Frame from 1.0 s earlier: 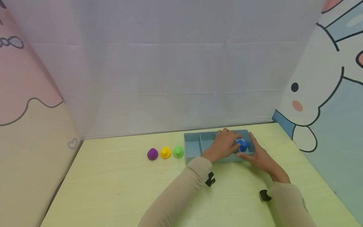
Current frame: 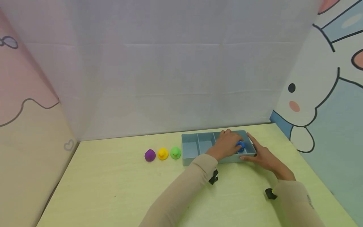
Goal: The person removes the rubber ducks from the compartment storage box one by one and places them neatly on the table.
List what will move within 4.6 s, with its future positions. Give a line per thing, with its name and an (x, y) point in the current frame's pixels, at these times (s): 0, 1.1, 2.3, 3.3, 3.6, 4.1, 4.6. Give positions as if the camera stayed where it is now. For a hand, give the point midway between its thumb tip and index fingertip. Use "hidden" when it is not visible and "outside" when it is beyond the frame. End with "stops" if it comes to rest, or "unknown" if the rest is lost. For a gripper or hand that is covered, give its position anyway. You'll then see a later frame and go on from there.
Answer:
blue rubber duck: (241, 146) (243, 146) (242, 142) (228, 143) (222, 144) (212, 144) (202, 144)
left hand: (242, 144) (242, 147) (244, 143) (231, 142) (225, 142) (215, 143) (204, 143)

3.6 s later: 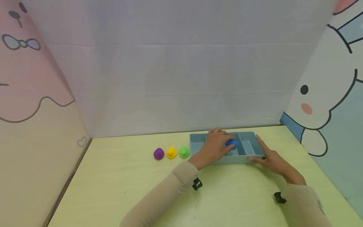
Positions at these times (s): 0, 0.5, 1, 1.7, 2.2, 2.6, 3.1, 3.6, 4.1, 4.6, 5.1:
blue rubber duck: (231, 144) (221, 144) (211, 144) (196, 143) (186, 145) (179, 145) (168, 146) (159, 147) (150, 148) (146, 153) (147, 156)
left hand: (235, 143) (224, 143) (213, 143) (197, 142) (187, 145) (179, 145) (168, 146) (158, 146) (149, 148) (144, 152) (145, 154)

